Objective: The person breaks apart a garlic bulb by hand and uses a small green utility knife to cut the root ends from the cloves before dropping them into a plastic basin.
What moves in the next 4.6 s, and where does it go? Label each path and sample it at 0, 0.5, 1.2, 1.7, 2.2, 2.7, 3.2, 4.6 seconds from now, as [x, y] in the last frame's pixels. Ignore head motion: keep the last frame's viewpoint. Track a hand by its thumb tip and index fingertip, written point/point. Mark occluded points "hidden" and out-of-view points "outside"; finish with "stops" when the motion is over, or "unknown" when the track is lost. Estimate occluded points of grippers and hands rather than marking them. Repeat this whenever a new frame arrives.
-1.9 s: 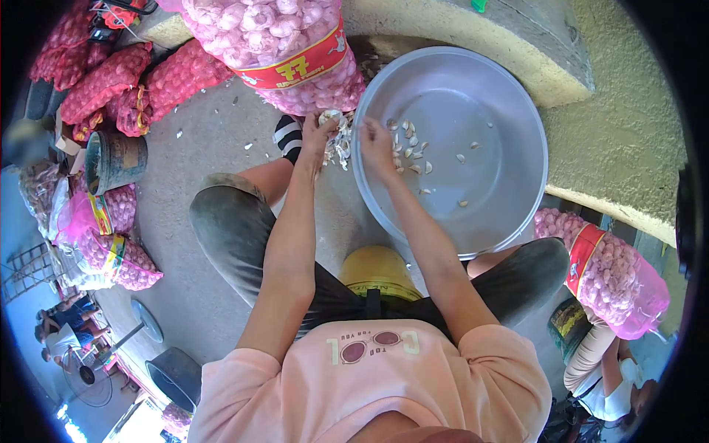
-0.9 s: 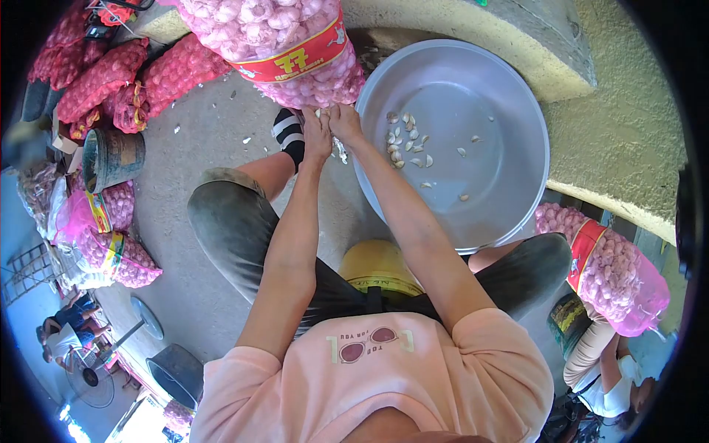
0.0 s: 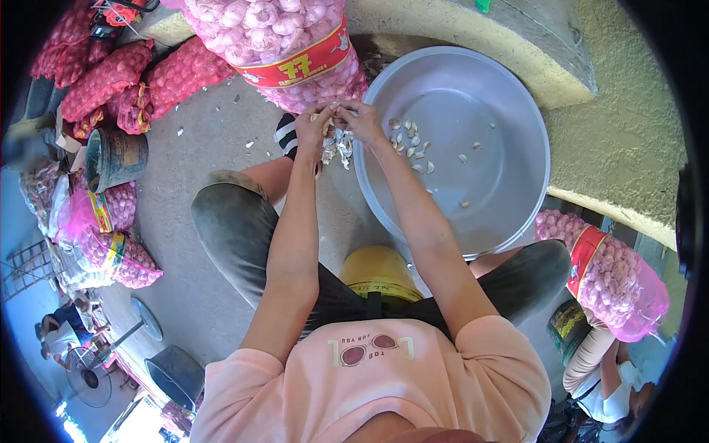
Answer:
white garlic bulb: [331, 111] [324, 117] [316, 112] [324, 115] [327, 115] [328, 112] [319, 114] [325, 111]
left hand: [334, 107]/[331, 106] [329, 117]/[328, 119] [320, 110]/[316, 112] [328, 113]/[327, 113] [317, 112]/[320, 113] [329, 107]/[328, 108] [316, 111]/[313, 107] [316, 102]/[327, 108]
right hand: [337, 108]/[335, 103] [329, 116]/[329, 115] [325, 114]/[327, 107] [329, 107]/[326, 109] [339, 105]/[328, 104] [335, 108]/[333, 103] [368, 111]/[364, 103] [334, 98]/[335, 99]

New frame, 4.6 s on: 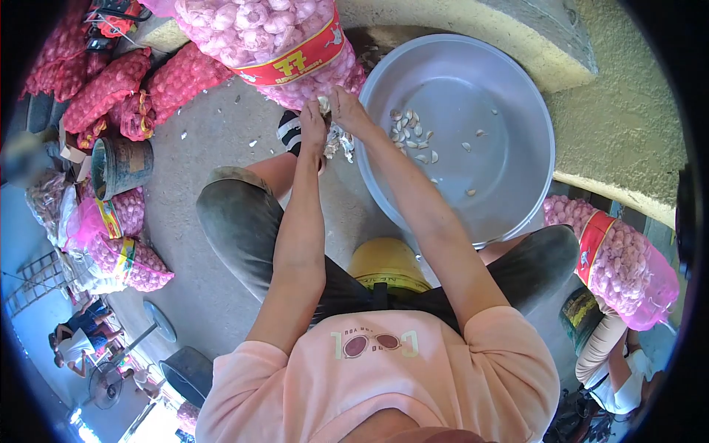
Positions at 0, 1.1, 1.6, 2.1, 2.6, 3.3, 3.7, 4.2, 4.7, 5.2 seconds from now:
white garlic bulb: [323, 105] [329, 113] [314, 121] [323, 107] [328, 103] [326, 105] [330, 104] [338, 92] [357, 93] [342, 99]
left hand: [313, 96]/[325, 102] [341, 110]/[339, 104] [320, 109]/[320, 113] [332, 108]/[326, 100] [331, 102]/[332, 95] [327, 104]/[330, 104] [329, 106]/[329, 102] [332, 111]/[333, 111] [373, 125]/[375, 125] [342, 100]/[341, 93]
right hand: [330, 91]/[332, 93] [345, 100]/[336, 113] [335, 107]/[340, 108] [392, 115]/[380, 116] [331, 100]/[332, 94] [332, 102]/[338, 101] [336, 96]/[338, 100] [345, 84]/[342, 86] [364, 86]/[362, 83] [348, 91]/[347, 89]

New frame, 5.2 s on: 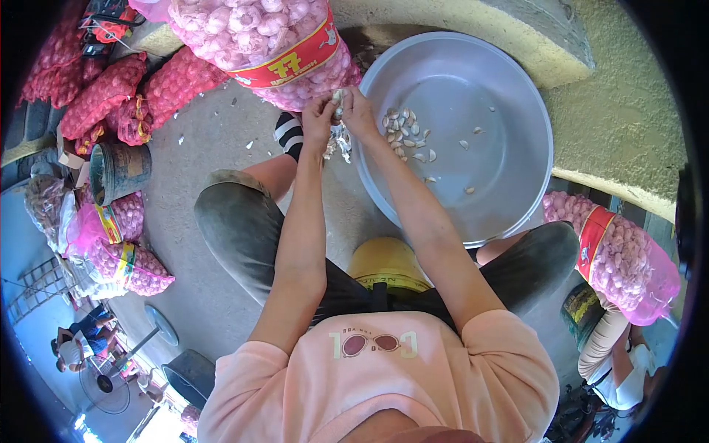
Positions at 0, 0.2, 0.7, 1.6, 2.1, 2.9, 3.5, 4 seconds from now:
white garlic bulb: [338, 100] [334, 98] [340, 94] [340, 104] [340, 89] [330, 107] [327, 102] [323, 98]
left hand: [338, 101]/[336, 93] [333, 101]/[337, 103] [338, 101]/[345, 106] [334, 109]/[345, 122] [352, 117]/[358, 125] [326, 101]/[327, 99] [327, 104]/[324, 97] [327, 100]/[321, 90]
right hand: [343, 91]/[342, 89] [340, 89]/[340, 91] [332, 92]/[341, 87] [334, 94]/[342, 106] [341, 76]/[344, 95] [343, 96]/[340, 105] [328, 97]/[328, 91] [330, 95]/[333, 91]

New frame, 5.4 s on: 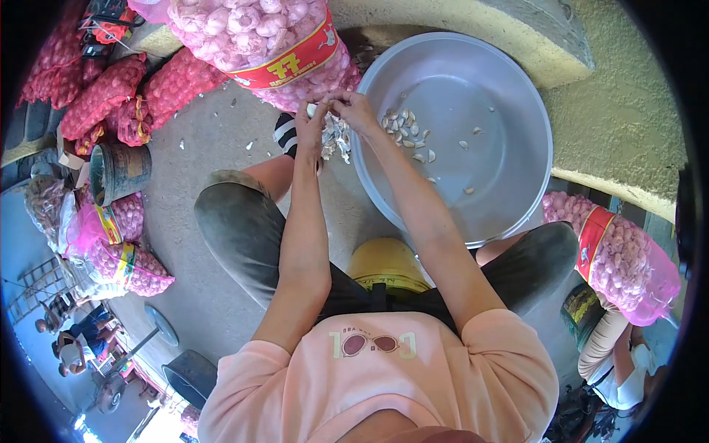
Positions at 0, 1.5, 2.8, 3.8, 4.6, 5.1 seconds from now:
left hand: [327, 102]/[322, 97] [331, 107]/[322, 102] [335, 110]/[322, 97] [317, 100]/[315, 100] [338, 113]/[331, 104] [337, 109]/[334, 102]
right hand: [329, 99]/[326, 96] [385, 116]/[384, 114] [334, 89]/[334, 94] [335, 103]/[335, 103] [377, 105]/[372, 108] [339, 104]/[339, 94]

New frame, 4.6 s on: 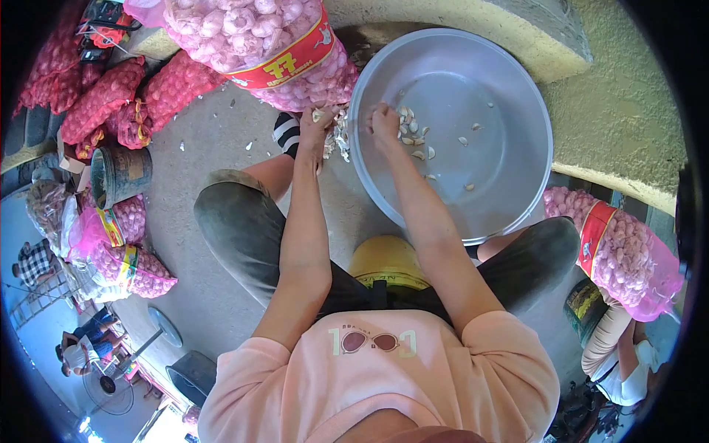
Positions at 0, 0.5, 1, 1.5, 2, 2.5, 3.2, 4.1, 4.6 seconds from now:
white garlic bulb: [318, 114] [326, 107] [324, 108] [306, 112] [311, 110] [322, 102] [326, 102] [298, 116] [316, 102]
left hand: [336, 111]/[328, 102] [334, 108]/[332, 100] [326, 110]/[325, 106] [294, 101]/[308, 103] [321, 99]/[320, 100] [313, 100]/[319, 103] [322, 102]/[319, 101] [311, 102]/[309, 105] [325, 98]/[316, 94]
right hand: [375, 102]/[370, 105] [336, 102]/[337, 92] [331, 101]/[331, 99] [328, 94]/[326, 93] [326, 98]/[324, 91] [328, 94]/[322, 92] [331, 97]/[327, 93] [342, 107]/[342, 107] [384, 124]/[380, 132]

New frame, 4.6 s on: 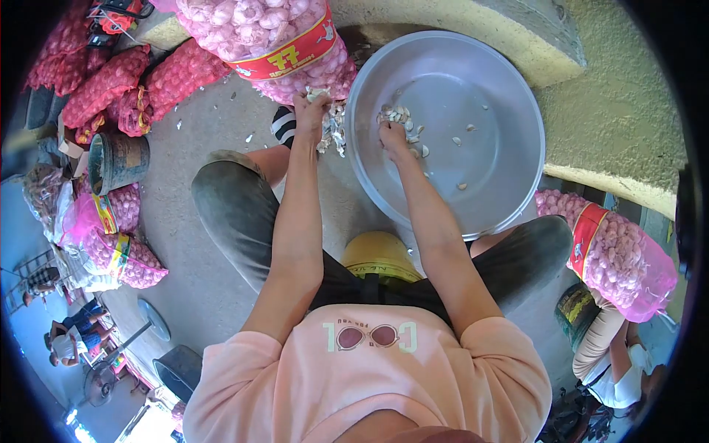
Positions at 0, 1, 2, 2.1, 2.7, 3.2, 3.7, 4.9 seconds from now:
white garlic bulb: [316, 94] [324, 102] [326, 100] [327, 94] [321, 85] [323, 73] [322, 66] [314, 66]
large grey plastic basin: [445, 135] [445, 135] [445, 135] [445, 135] [445, 135] [445, 135] [433, 133] [422, 133]
left hand: [324, 90]/[316, 86] [332, 113]/[322, 101] [324, 97]/[320, 95] [325, 89]/[322, 89] [322, 75]/[319, 79] [319, 65]/[320, 69] [311, 57]/[315, 59] [309, 63]/[313, 63]
right hand: [380, 119]/[376, 127] [335, 102]/[325, 99] [326, 100]/[328, 99] [328, 93]/[329, 92] [318, 96]/[328, 80] [321, 84]/[336, 80] [343, 175]/[353, 148] [309, 70]/[314, 65]

